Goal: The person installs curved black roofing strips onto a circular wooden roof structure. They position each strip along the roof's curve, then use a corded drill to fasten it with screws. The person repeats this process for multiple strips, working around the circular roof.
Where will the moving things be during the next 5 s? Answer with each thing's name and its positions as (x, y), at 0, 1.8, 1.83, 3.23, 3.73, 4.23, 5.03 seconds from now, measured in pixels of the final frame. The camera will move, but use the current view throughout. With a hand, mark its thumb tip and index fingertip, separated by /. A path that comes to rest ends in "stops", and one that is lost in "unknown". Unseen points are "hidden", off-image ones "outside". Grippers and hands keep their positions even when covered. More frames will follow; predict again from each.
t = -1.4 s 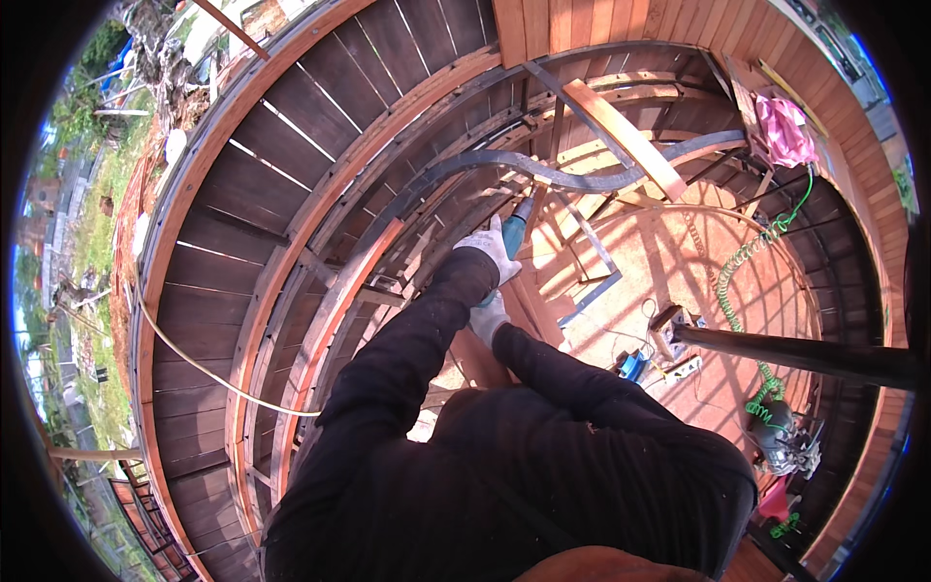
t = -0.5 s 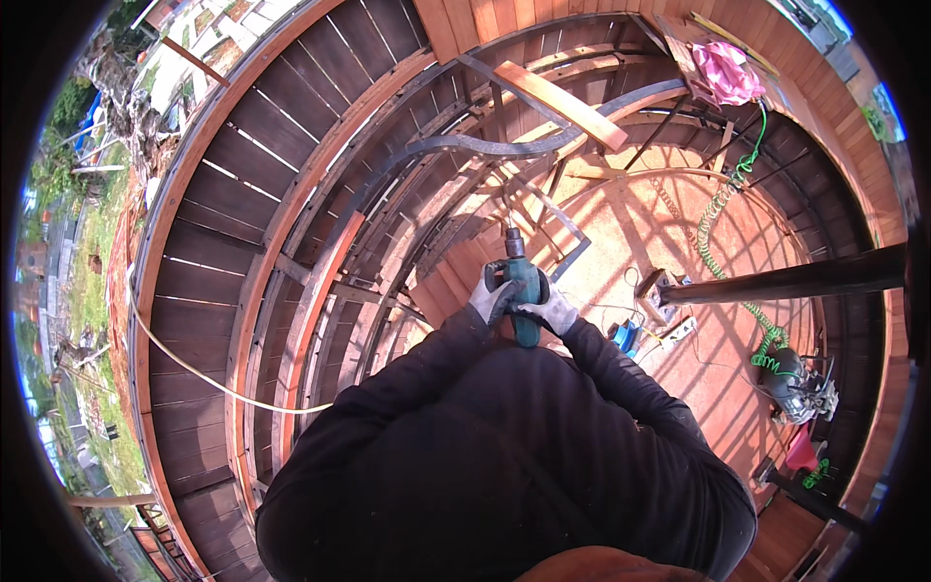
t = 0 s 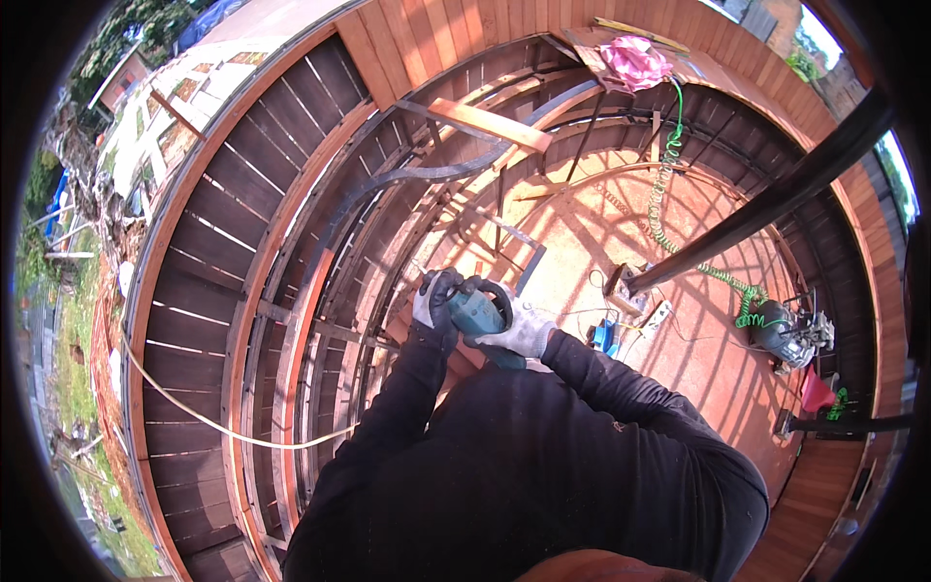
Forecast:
teal corded drill: (474, 311) (569, 449) (568, 449) (661, 456) (624, 424) (630, 355) (503, 140)
short wooden plank: hidden (534, 376) (534, 376) (494, 352) (439, 291) (489, 281) (489, 281)
left hand: (450, 275)/(451, 279) (493, 433)/(503, 442) (493, 433)/(502, 442) (473, 371)/(465, 363) (434, 312)/(420, 303) (519, 326)/(517, 325) (531, 333)/(526, 332)
right hand: (475, 341)/(484, 284) (597, 446)/(569, 421) (595, 446)/(567, 421) (648, 467)/(658, 473) (613, 441)/(627, 450) (618, 371)/(626, 380) (531, 164)/(510, 169)

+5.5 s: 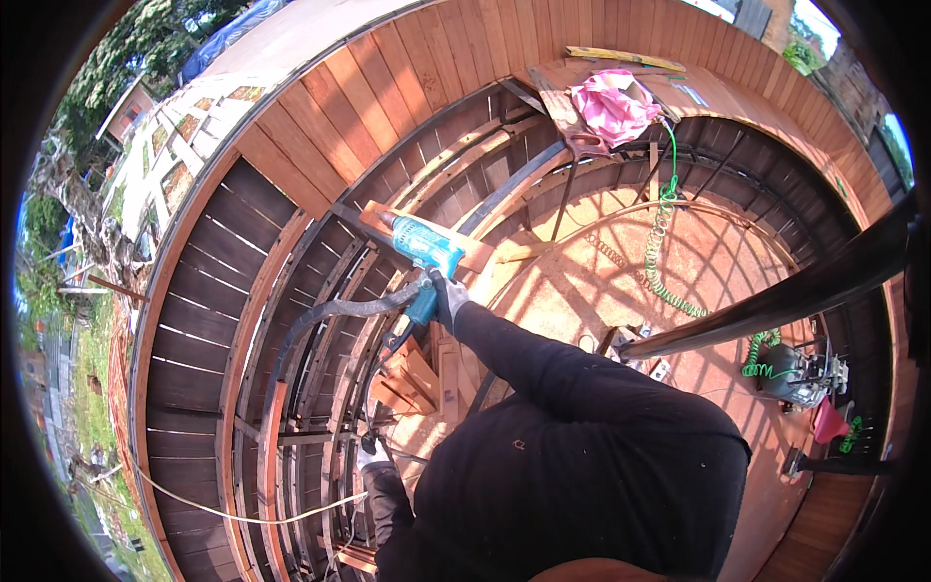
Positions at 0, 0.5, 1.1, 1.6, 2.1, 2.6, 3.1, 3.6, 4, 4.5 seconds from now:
teal corded drill: (425, 247) (403, 270) (418, 261) (425, 250) (427, 245) (427, 245) (427, 245) (412, 234) (387, 290) (269, 419)
long notched wooden strip: hidden (640, 60) (640, 60) (640, 60) (640, 60) (599, 75) (600, 44) (600, 11) (646, 6) (658, 91)
left hand: (374, 442)/(370, 440) (391, 395)/(393, 399) (419, 286)/(417, 283) (445, 292)/(403, 266) (404, 312)/(375, 298) (408, 308)/(376, 305) (456, 335)/(428, 349) (436, 234)/(390, 266) (407, 292)/(361, 310) (293, 418)/(251, 412)
right hand: (426, 271)/(421, 281) (412, 297)/(416, 307) (446, 295)/(432, 292) (443, 300)/(436, 302) (623, 105)/(616, 100) (612, 77)/(603, 70) (614, 77)/(601, 63) (605, 13)/(596, 5) (643, 8)/outside (644, 79)/(632, 57)

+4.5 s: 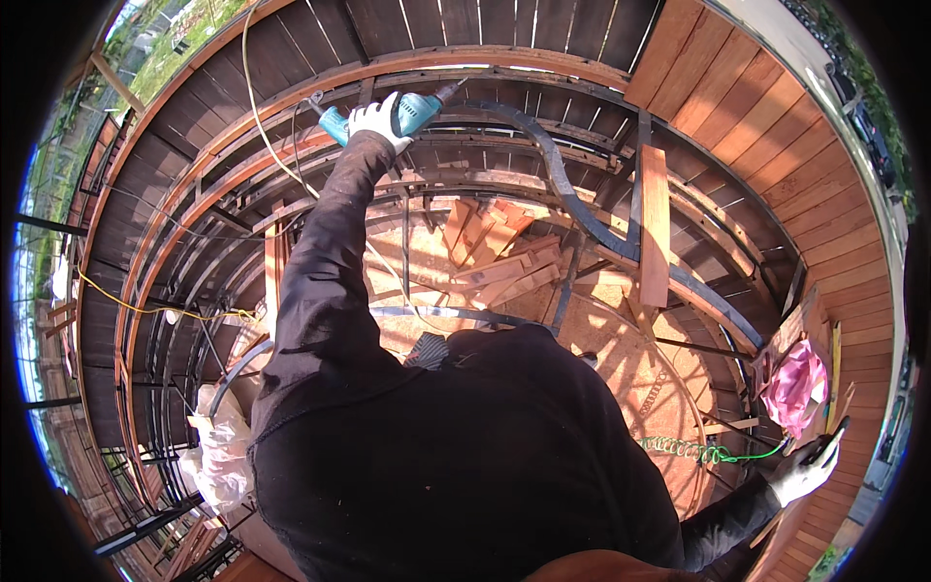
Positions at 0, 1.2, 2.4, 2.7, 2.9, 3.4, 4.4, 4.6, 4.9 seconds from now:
teal corded drill: (400, 116) (381, 102) stops
long notched wooden strip: (818, 458) (711, 353) (757, 327) (706, 305) (594, 304) (504, 208) (490, 176) stops
left hand: (410, 139)/(395, 93) (580, 263)/(579, 249) (651, 338)/(659, 306) (600, 305)/(610, 270) (520, 297)/(534, 273) (478, 209)/(487, 198) (477, 181)/(484, 172) (480, 180)/(485, 170) (484, 183)/(491, 175)
right hand: (827, 441)/(844, 426) (690, 372)/(706, 350) (759, 334)/(759, 298) (745, 316)/(747, 277) (674, 320)/(665, 297) (599, 279)/(591, 267) (581, 244)/(565, 238) (582, 240)/(565, 237) (589, 246)/(578, 239)

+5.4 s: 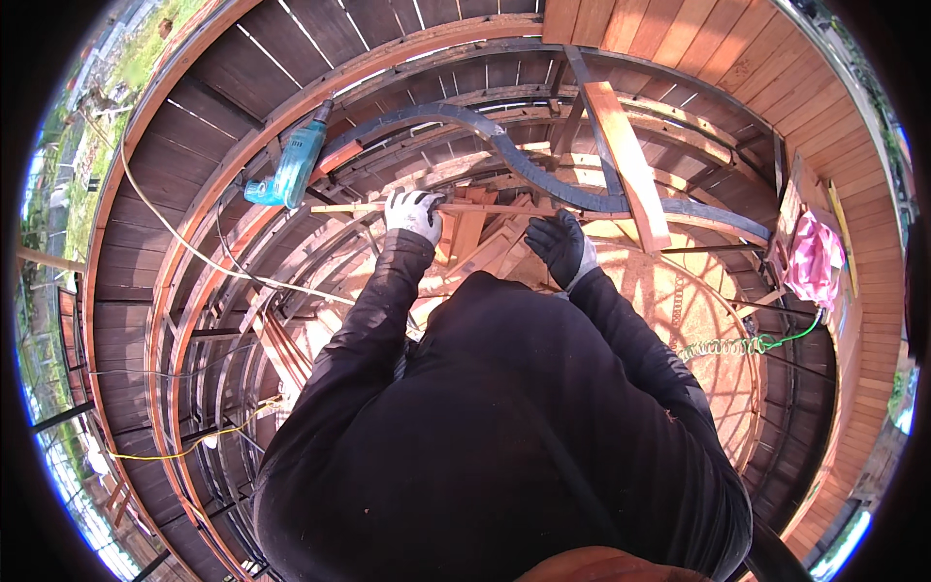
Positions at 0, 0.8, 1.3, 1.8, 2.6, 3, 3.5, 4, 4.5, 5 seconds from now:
long notched wooden strip: (439, 207) (442, 215) (463, 222) (476, 171) (457, 241) (471, 206) (417, 178) (432, 153) (442, 152) (442, 154)
left hand: (435, 212)/(441, 198) (438, 224)/(447, 209) (455, 236)/(438, 206) (442, 159)/(445, 143) (504, 237)/(495, 249) (485, 223)/(479, 204) (489, 202)/(497, 186) (490, 183)/(498, 170) (490, 182)/(494, 167) (496, 190)/(496, 167)
right hand: (566, 213)/(551, 213) (584, 224)/(565, 220) (613, 255)/(601, 237) (599, 271)/(586, 257) (562, 240)/(548, 234) (553, 212)/(538, 210) (557, 209)/(540, 205) (559, 202)/(535, 206) stops

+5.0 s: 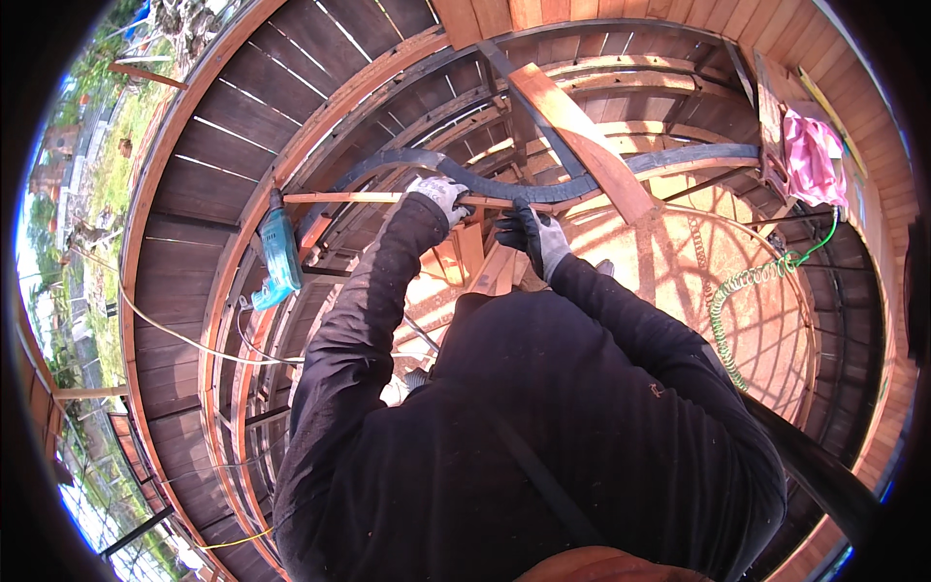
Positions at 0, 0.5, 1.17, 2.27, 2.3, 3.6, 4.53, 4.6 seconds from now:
long notched wooden strip: (403, 198) (434, 202) (461, 208) (459, 212) (458, 210) (533, 162) (500, 184) (498, 186)
hand saw with wooden handle: (770, 128) (770, 128) (767, 126) (595, 208) (599, 204) (675, 201) (668, 169) (673, 183)
left hand: (466, 213)/(459, 190) (473, 212)/(457, 193) (514, 206)/(508, 171) (512, 192)/(489, 166) (516, 190)/(495, 163) (588, 131)/(549, 123) stops
right hand: (523, 203)/(507, 213) (529, 226)/(517, 236) (761, 181)/(766, 158) (650, 302)/(657, 279) (654, 300)/(661, 278) (707, 294)/(712, 277) (694, 247)/(693, 237) (706, 268)/(705, 258)

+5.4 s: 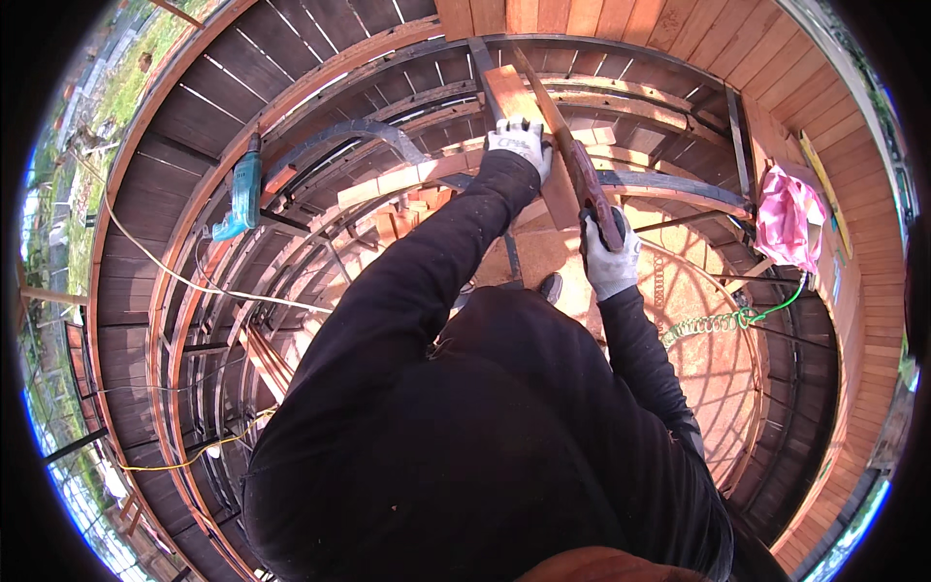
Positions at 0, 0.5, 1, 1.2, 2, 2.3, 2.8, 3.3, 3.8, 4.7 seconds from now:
long notched wooden strip: (465, 162) (468, 167) (465, 166) (467, 162) (460, 162) (461, 160) (459, 161) (457, 156) (457, 152) (449, 152)
hand saw with wooden handle: (564, 143) (585, 182) (590, 193) (587, 188) (588, 231) (590, 220) (590, 238) (592, 226) (584, 201) (597, 223)
left hand: (543, 146)/(528, 127) (547, 157)/(537, 135) (548, 159)/(537, 134) (549, 159)/(542, 135) (544, 151)/(531, 128) (544, 153)/(531, 128) (543, 156)/(532, 131) (542, 143)/(536, 124) (541, 141)/(530, 121) (529, 131)/(519, 117)
right hand: (588, 217)/(593, 213) (610, 262)/(617, 251) (612, 281)/(618, 271) (607, 278)/(612, 268) (599, 323)/(605, 309) (597, 307)/(607, 294) (603, 328)/(607, 317) (604, 316)/(609, 307) (601, 293)/(605, 284) (626, 324)/(634, 311)

